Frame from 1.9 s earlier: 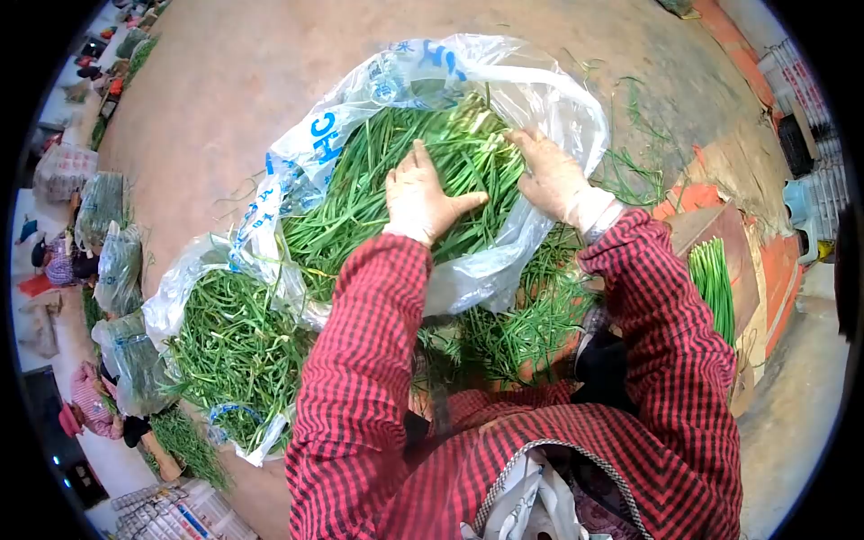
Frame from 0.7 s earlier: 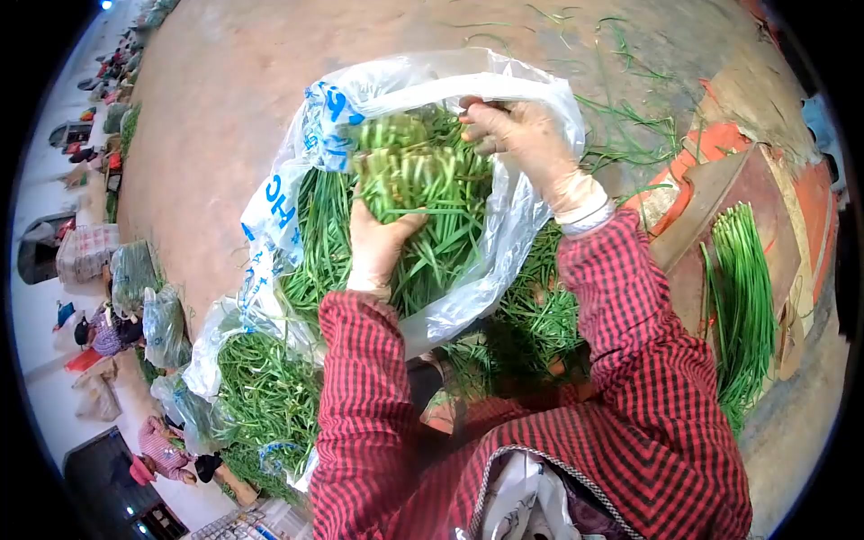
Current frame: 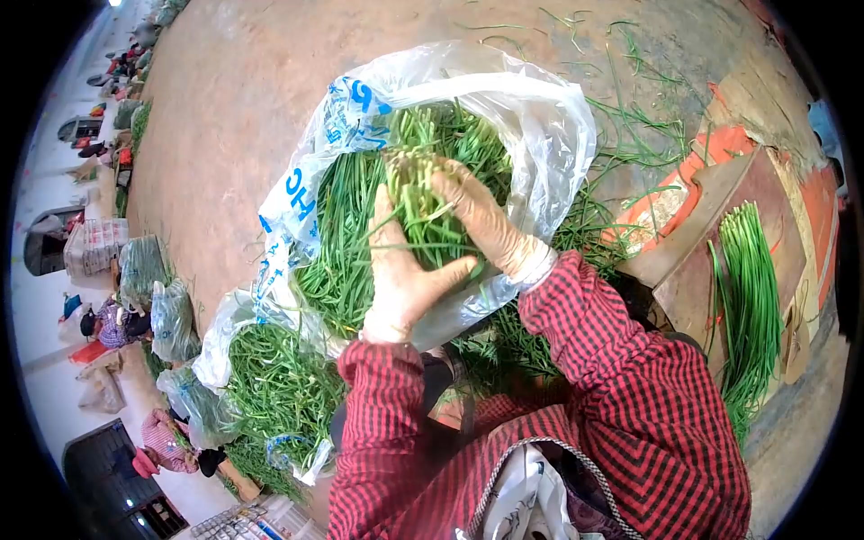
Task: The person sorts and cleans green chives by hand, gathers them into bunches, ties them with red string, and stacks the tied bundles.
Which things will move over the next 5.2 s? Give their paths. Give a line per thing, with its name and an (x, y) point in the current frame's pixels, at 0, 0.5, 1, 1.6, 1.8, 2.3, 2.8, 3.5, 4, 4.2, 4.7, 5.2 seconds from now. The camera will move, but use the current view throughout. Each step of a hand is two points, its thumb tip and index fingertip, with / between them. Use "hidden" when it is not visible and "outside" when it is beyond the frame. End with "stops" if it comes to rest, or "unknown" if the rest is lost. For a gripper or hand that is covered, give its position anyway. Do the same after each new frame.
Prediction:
bunch of green chives: (429, 223) (370, 252) (234, 389) (397, 454) (546, 425) (567, 356) (575, 351) (564, 344) (563, 356) (544, 385) (556, 325) (552, 378)
left hand: (470, 263)/(386, 189) (360, 252)/(342, 237) (158, 461)/(144, 425) (312, 429)/(328, 409) (480, 415)/(528, 381) (580, 367)/(609, 355) (629, 402)/(645, 391) (506, 354)/(509, 342) (508, 341)/(501, 316) (489, 334)/(498, 323) (482, 337)/(508, 338) (540, 362)/(567, 367)
right hand: (437, 176)/(420, 165) (396, 181)/(390, 164) (412, 199)/(427, 167) (435, 501)/(427, 402) (552, 464)/(548, 397) (552, 361)/(593, 313) (591, 390)/(615, 332) (591, 362)/(586, 338) (606, 383)/(599, 328) (593, 402)/(590, 375) (589, 344)/(586, 309) (545, 428)/(555, 398)

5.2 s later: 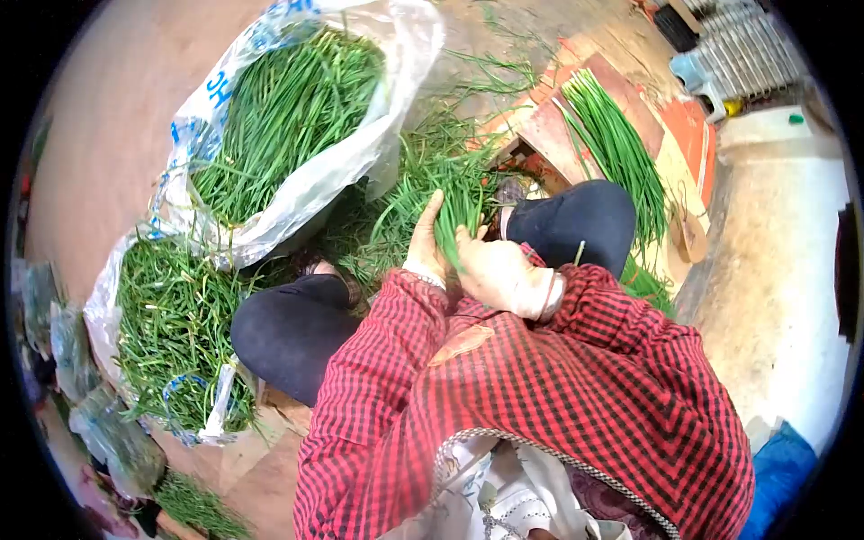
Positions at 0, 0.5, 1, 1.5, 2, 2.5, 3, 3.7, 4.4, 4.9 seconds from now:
bunch of green chives: (456, 209) (503, 179) (430, 250) (401, 319) (386, 300) (395, 318) (381, 320) (396, 319) (375, 314) (372, 309)
left hand: (440, 196)/(467, 201) (526, 247)/(522, 220) (446, 350)/(431, 293) (422, 412)/(404, 367) (423, 381)/(397, 338) (413, 408)/(392, 362) (404, 409)/(387, 371) (414, 416)/(400, 383) (398, 417)/(384, 393) (400, 413)/(388, 389)
right hand: (468, 269)/(467, 229) (523, 211)/(485, 202) (470, 126)/(454, 132) (471, 95)/(482, 96) (414, 265)/(398, 176) (435, 170)/(425, 160) (426, 261)/(425, 230) (429, 226)/(411, 211) (453, 205)/(438, 197) (426, 207)/(417, 200)

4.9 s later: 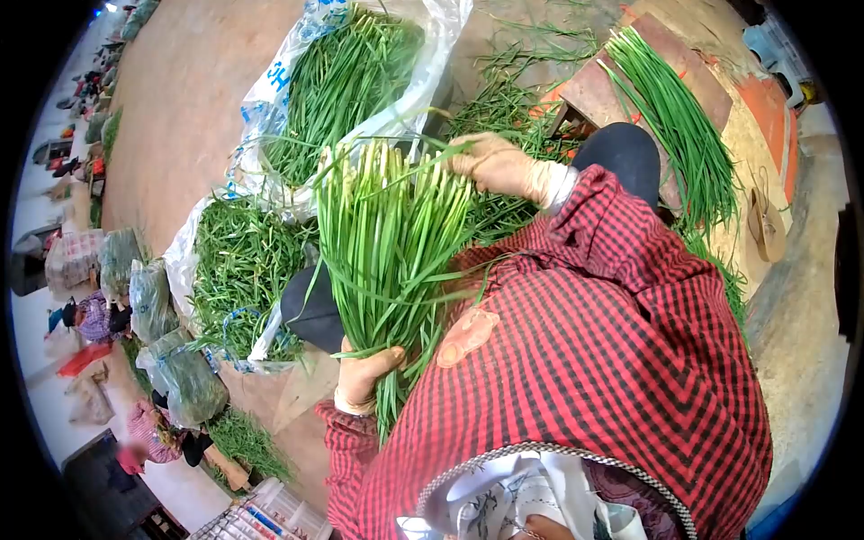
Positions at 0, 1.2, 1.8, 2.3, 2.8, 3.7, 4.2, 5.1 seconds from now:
bunch of green chives: (386, 254) (374, 250) (378, 251) (412, 250) (409, 257) (409, 288) (401, 281) (384, 263)
left hand: (397, 351)/(393, 328) (400, 340)/(395, 322) (399, 345)/(392, 325) (422, 339)/(415, 299) (413, 344)/(405, 302) (392, 353)/(375, 300) (374, 360)/(363, 303) (348, 349)/(341, 282)
right hand: (438, 164)/(440, 160) (445, 191)/(443, 186) (473, 143)/(475, 146) (403, 154)/(415, 121) (470, 160)/(477, 154) (400, 254)/(391, 230) (499, 137)/(500, 123) (445, 221)/(443, 207)

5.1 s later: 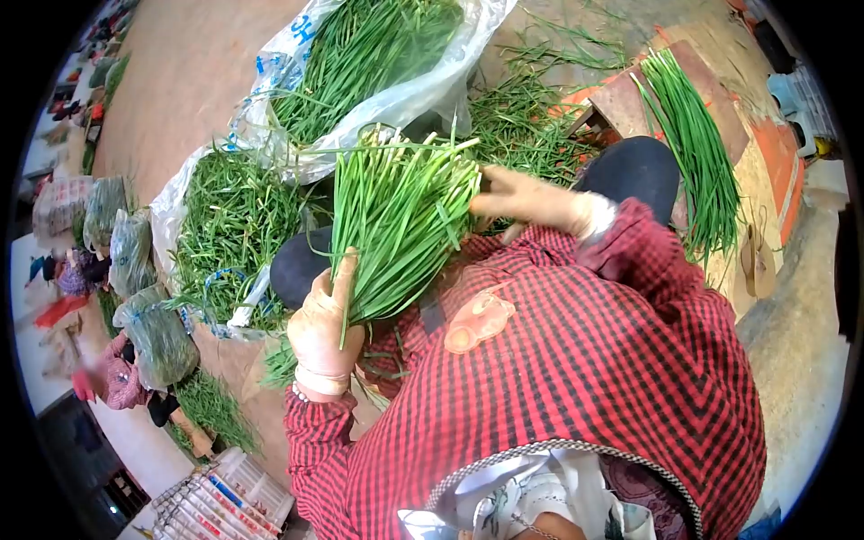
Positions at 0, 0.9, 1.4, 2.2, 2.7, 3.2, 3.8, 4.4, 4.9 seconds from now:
bunch of green chives: (396, 236) (395, 244) (403, 236) (407, 251) (399, 251) (400, 248) (402, 248) (396, 240) (405, 245)
left hand: (344, 324)/(348, 250) (340, 322)/(348, 248) (337, 318)/(350, 252) (333, 321)/(350, 265) (335, 314)/(339, 268) (338, 313)/(337, 266) (334, 316)/(341, 265) (334, 312)/(348, 248) (349, 310)/(361, 250)
right hand: (473, 201)/(466, 187) (431, 222)/(465, 200) (462, 214)/(463, 225) (445, 203)/(460, 196) (556, 144)/(550, 162) (463, 208)/(450, 187) (468, 184)/(462, 183) (452, 200)/(461, 176) (446, 200)/(453, 190)

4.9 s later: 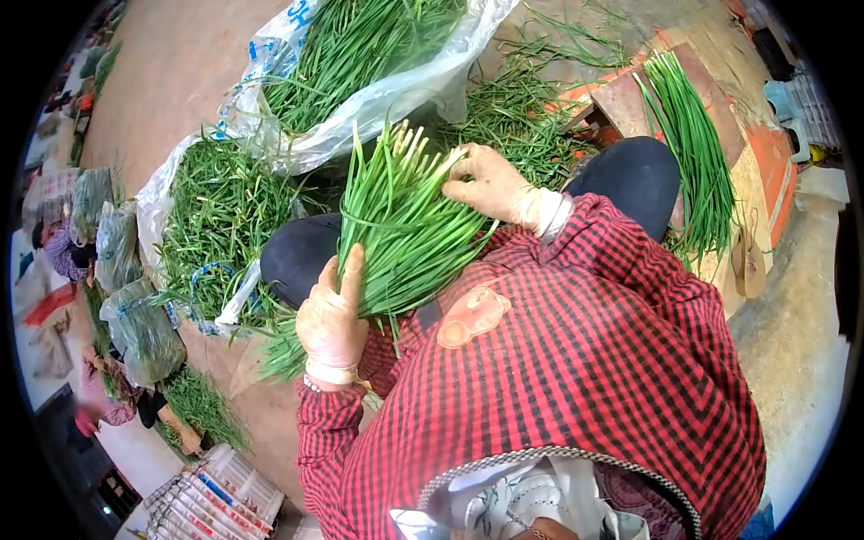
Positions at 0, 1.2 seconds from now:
right hand: (446, 194)/(452, 184) (496, 118)/(505, 106)

